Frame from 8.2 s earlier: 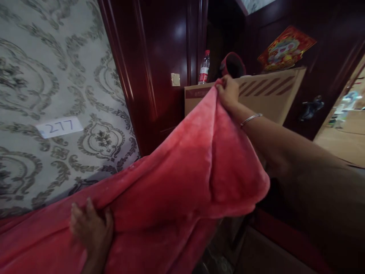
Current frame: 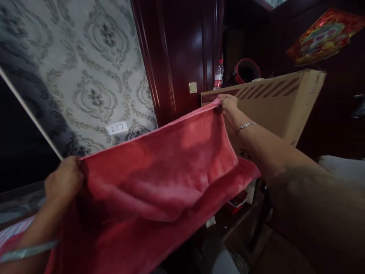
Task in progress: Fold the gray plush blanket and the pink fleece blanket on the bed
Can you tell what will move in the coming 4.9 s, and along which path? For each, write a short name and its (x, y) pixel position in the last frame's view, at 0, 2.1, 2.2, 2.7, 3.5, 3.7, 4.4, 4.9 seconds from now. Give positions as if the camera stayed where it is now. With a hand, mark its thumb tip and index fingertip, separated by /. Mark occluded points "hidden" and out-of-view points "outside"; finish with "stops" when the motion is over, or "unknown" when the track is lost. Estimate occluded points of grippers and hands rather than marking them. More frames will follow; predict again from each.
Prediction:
pink fleece blanket: (154, 186) (153, 195) (162, 189) (166, 181) (194, 179) (195, 180) (193, 178) (199, 181)
right hand: (219, 100)/(218, 96) (237, 164)/(237, 164) (237, 163)/(237, 164) (235, 162)/(240, 168) (239, 162)/(243, 167) (239, 162)/(244, 167) (238, 159)/(241, 160) (246, 158)/(247, 158)

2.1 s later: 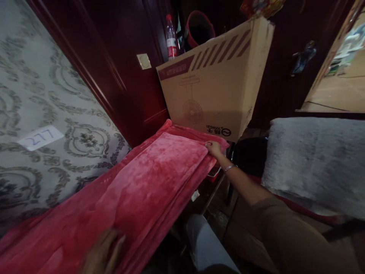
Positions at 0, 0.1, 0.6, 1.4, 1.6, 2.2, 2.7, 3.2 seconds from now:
pink fleece blanket: (120, 209) (123, 203) (132, 188) (166, 173) (167, 174) (165, 173) (173, 172) (165, 180)
right hand: (205, 145)/(205, 145) (205, 145)/(204, 145) (202, 145)/(207, 149) (205, 143)/(210, 147) (206, 143)/(211, 147) (205, 141)/(208, 141) (212, 137)/(214, 136) (212, 139)/(214, 138)

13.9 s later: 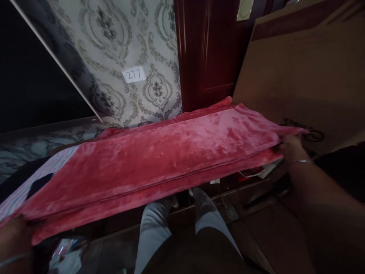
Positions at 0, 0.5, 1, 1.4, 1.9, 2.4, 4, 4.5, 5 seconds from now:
pink fleece blanket: hidden hidden (165, 159) (165, 157) (163, 157) (164, 159) (168, 148) (166, 150) (176, 144)

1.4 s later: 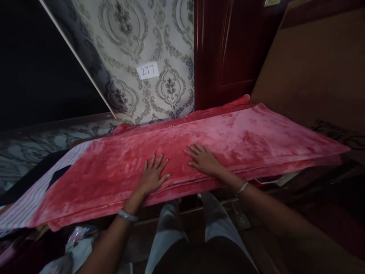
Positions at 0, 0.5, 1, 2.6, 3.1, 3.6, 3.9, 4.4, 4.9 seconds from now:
pink fleece blanket: (177, 156) (175, 156) (175, 157) (179, 146) (177, 148) (188, 142) (190, 143) (192, 146) (183, 155)
left hand: (168, 173)/(167, 159) (170, 155)/(168, 144) (172, 140)/(171, 133) (156, 135)/(156, 131) unknown
right hand: (188, 161)/(185, 150) (183, 150)/(180, 142) (183, 137)/(180, 131) (214, 124)/(216, 118) (255, 123)/(258, 119) (270, 122)/(272, 117) (266, 112)/(266, 112) (250, 112)/(251, 111) (239, 112)/(242, 112)

